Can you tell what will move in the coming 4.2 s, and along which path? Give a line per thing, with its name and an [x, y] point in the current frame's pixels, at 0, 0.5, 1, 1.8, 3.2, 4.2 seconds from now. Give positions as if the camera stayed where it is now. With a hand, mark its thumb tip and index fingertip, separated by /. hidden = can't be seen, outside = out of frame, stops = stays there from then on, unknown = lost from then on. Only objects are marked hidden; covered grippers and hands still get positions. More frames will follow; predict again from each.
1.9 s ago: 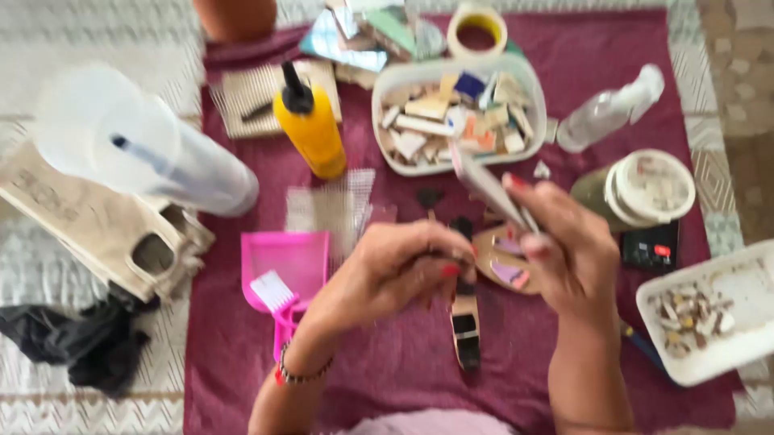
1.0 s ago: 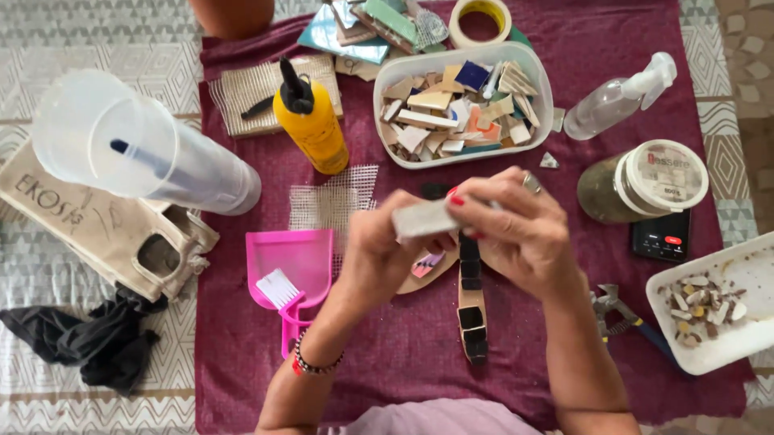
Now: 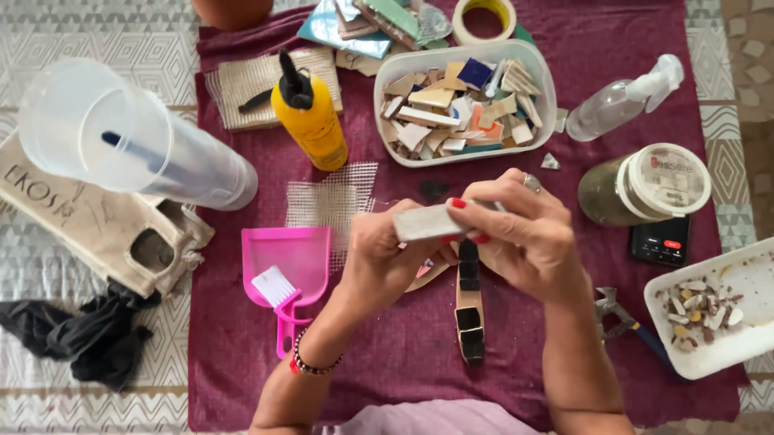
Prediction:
grey and pink nail file: [445, 220] [449, 233] [460, 239] [457, 230] [469, 234] [567, 213]
left hand: [448, 227]/[445, 231] [458, 241]/[460, 245] [444, 250]/[459, 259] [450, 245]/[447, 227] [437, 237]/[433, 226] [425, 221]/[415, 212]
right hand: [468, 230]/[452, 212] [464, 243]/[449, 223] [475, 248]/[464, 220] [477, 240]/[460, 212] [487, 249]/[473, 219] [561, 238]/[563, 193]

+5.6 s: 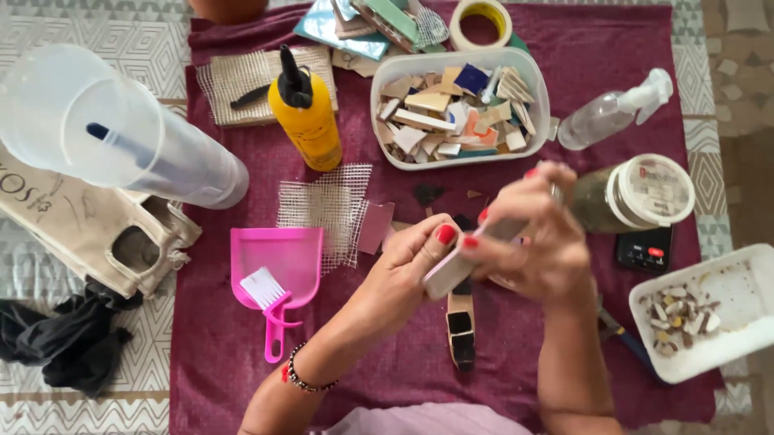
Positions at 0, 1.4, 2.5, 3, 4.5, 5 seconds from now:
grey and pink nail file: [476, 247] [468, 261] [469, 266] [566, 194] [482, 230] [493, 214]
left hand: [448, 225]/[463, 257] [451, 250]/[475, 261] [462, 257]/[481, 271] [434, 215]/[443, 260] [461, 244]/[447, 229] [444, 229]/[428, 228]
right hand: [465, 259]/[461, 252] [451, 280]/[447, 288] [445, 291]/[429, 288] [568, 212]/[560, 171] [486, 246]/[481, 218] [495, 217]/[488, 203]

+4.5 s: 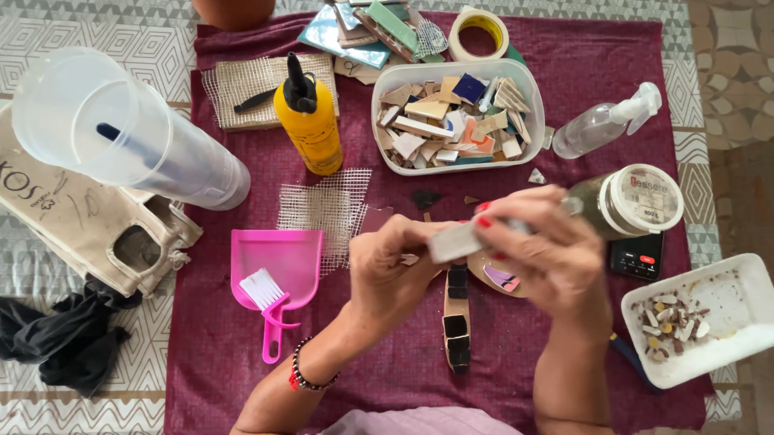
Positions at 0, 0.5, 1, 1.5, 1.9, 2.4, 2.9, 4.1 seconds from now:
grey and pink nail file: [479, 234] [490, 219] [480, 226] [477, 227] [476, 223] [465, 227] [464, 232] [478, 209]
left hand: [459, 248]/[446, 233] [442, 233]/[427, 232] [444, 235]/[425, 231] [443, 229]/[434, 222] [439, 226]/[427, 221] [467, 243]/[445, 220] [456, 240]/[446, 223] [423, 211]/[422, 197]
right hand: [483, 251]/[478, 223] [492, 222]/[485, 209] [490, 241]/[476, 212] [476, 243]/[473, 213] [488, 236]/[474, 211] [474, 239]/[459, 214] [477, 245]/[462, 218] [483, 241]/[483, 204]

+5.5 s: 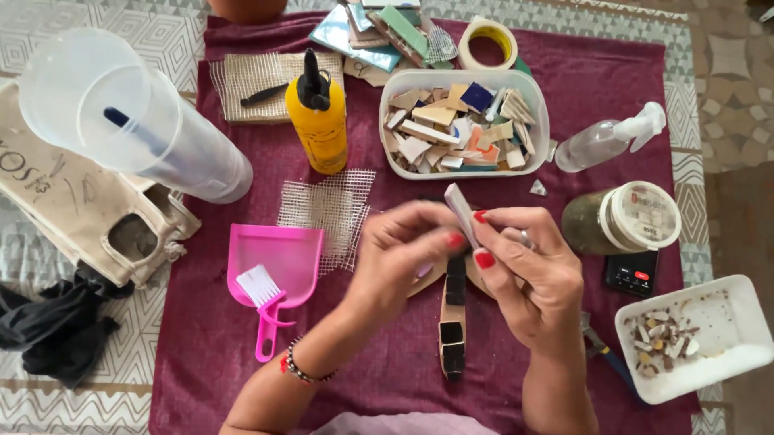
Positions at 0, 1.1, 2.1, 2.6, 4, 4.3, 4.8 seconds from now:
grey and pink nail file: [469, 225] [467, 224] [478, 224] [470, 222] [543, 253] [547, 241] [539, 212]
small black tile piece: hidden hidden hidden hidden [423, 190] [418, 197] [447, 221]
left hand: [462, 232]/[458, 220] [471, 246]/[467, 234] [476, 253]/[476, 242] [459, 228]/[462, 226] [421, 203]/[407, 184] [421, 208]/[410, 195] [452, 232]/[426, 190]
right hand: [477, 249]/[473, 221] [477, 250]/[473, 222] [486, 255]/[487, 222] [477, 252]/[475, 225] [526, 264]/[551, 209] [533, 251]/[555, 199] [545, 227]/[542, 202]

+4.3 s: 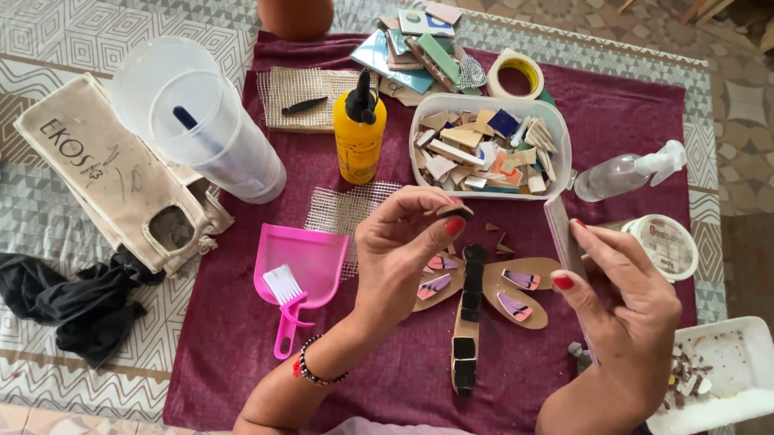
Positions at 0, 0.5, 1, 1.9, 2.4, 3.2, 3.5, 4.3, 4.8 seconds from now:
grey and pink nail file: [570, 266] [564, 237] [514, 254] [518, 250] [510, 256] [501, 256] [518, 237] [509, 254] [504, 251]
small black tile piece: [455, 214] [478, 238] hidden hidden hidden hidden [470, 246] hidden hidden
left hand: [456, 224]/[447, 211] [482, 249]/[461, 208] [483, 256]/[462, 261] [480, 250]/[436, 269] [482, 258]/[434, 275] [491, 261]/[437, 274] [478, 251]/[418, 270] [487, 262]/[442, 262] [497, 263]/[451, 259]
right hand: [556, 274]/[579, 227] [569, 252]/[568, 228] [516, 270]/[513, 249] [519, 273]/[513, 241] [514, 271]/[507, 251] [517, 270]/[494, 248] [521, 252]/[517, 230] [512, 274]/[506, 259] [512, 273]/[504, 255]

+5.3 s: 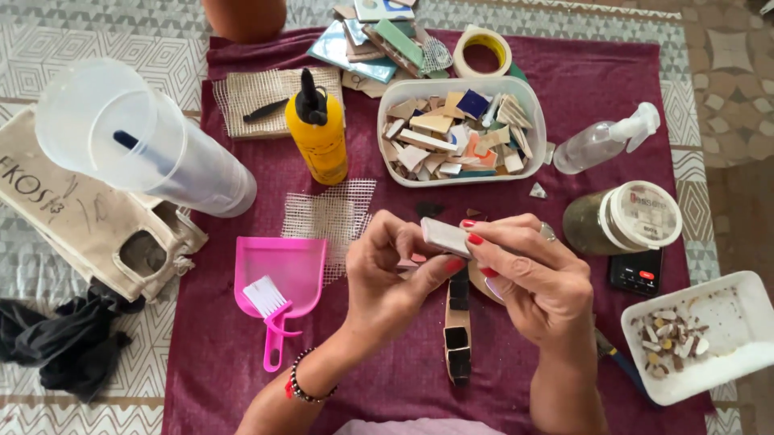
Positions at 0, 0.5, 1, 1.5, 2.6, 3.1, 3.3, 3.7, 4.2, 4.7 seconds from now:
grey and pink nail file: [464, 243] [464, 243] [464, 242] [463, 241] [534, 262] [553, 250] [564, 210] [515, 231] [497, 238] [497, 235]
left hand: [463, 257]/[410, 260] [456, 253]/[404, 261] [457, 258]/[404, 261] [439, 242]/[382, 249] [464, 253]/[432, 244] [477, 251]/[483, 230] [464, 244]/[466, 239] [475, 265]/[477, 254] [468, 267]/[472, 254] [470, 263]/[471, 258]
right hand: [473, 262]/[463, 246] [476, 263]/[462, 245] [482, 269]/[469, 243] [481, 270]/[466, 245] [466, 254]/[471, 228] [488, 238]/[484, 225] [539, 217]/[537, 168] [490, 215]/[473, 191] [479, 220]/[460, 203] [476, 214]/[460, 201]

